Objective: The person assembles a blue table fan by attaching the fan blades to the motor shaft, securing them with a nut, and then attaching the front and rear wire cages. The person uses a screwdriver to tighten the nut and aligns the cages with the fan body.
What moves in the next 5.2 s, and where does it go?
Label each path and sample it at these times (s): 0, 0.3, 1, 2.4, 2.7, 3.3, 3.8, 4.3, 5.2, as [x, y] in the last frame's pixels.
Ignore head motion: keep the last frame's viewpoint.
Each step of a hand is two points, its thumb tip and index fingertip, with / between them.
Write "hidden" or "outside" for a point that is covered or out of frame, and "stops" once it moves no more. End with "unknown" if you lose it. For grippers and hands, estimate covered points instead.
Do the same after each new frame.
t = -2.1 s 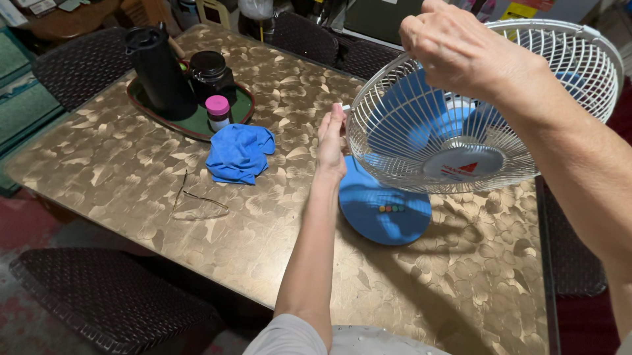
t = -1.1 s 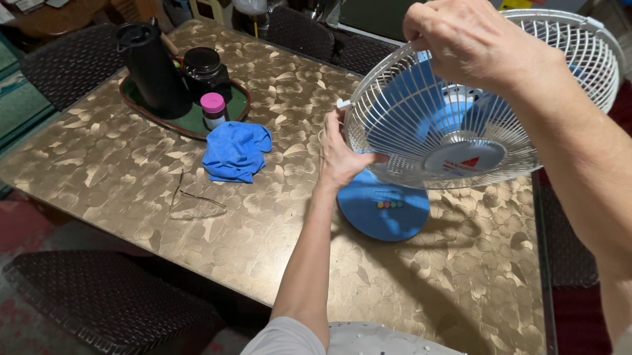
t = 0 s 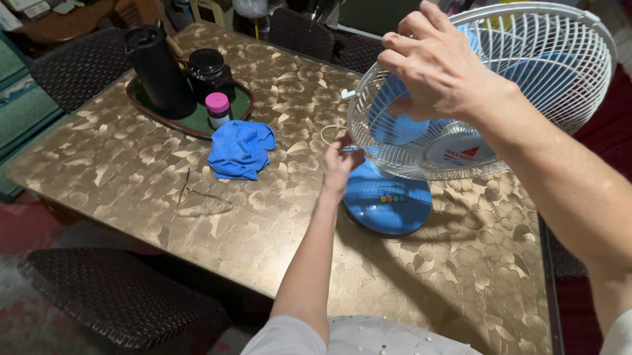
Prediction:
blue table fan with white wire cage: [464, 118] [452, 122] [457, 116] [447, 116] [446, 117] [441, 116] [450, 119] [443, 117] [435, 116]
left hand: [361, 144]/[354, 125] [392, 148]/[330, 97] [364, 108]/[340, 78] [338, 100]/[342, 91] [333, 100]/[346, 94] [334, 122]/[340, 108] [332, 97]/[324, 84] [405, 194]/[383, 168] [405, 167]/[390, 150]
right hand: [400, 112]/[388, 62] [491, 49]/outside [625, 75]/[571, 72] [603, 56]/[597, 58] [599, 60]/[592, 59] [605, 47]/[594, 50] [602, 90]/[615, 64] [556, 152]/[588, 141] [488, 148]/[475, 136]

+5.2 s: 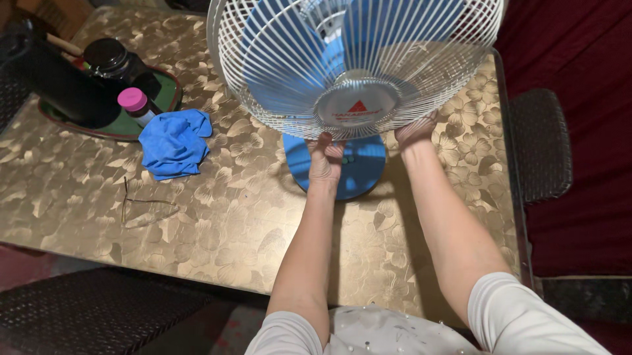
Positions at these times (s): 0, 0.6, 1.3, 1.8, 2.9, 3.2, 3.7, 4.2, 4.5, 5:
blue table fan with white wire cage: [355, 65] [358, 62] [364, 58] [365, 57] [368, 60] [364, 60] [362, 57] [360, 70] [357, 72] [359, 75]
left hand: [329, 134]/[315, 115] [327, 133]/[307, 114] [327, 132]/[304, 116] [325, 130]/[303, 118] [326, 135]/[309, 115] [325, 134]/[306, 116] [323, 134]/[311, 125] [314, 141]/[298, 126] [302, 140]/[278, 119] outside
right hand: [429, 90]/[414, 78] [359, 128]/[345, 133] [354, 126]/[344, 122] [359, 117]/[342, 115] [403, 121]/[365, 106] [406, 119]/[367, 112] [407, 129]/[368, 119] [425, 141]/[399, 129] [527, 79]/[515, 65] outside

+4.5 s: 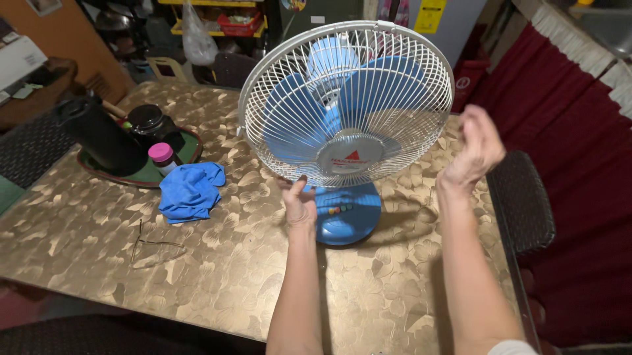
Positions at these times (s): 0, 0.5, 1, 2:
blue table fan with white wire cage: [347, 124] [346, 125] [349, 134] [335, 134]
left hand: [304, 178]/[284, 162] [297, 58]/[252, 29] [325, 71]/[300, 41] [342, 72]/[325, 30]
right hand: [470, 124]/[461, 115] [448, 35]/[451, 43] [412, 49]/[414, 36] [351, 51]/[347, 28]

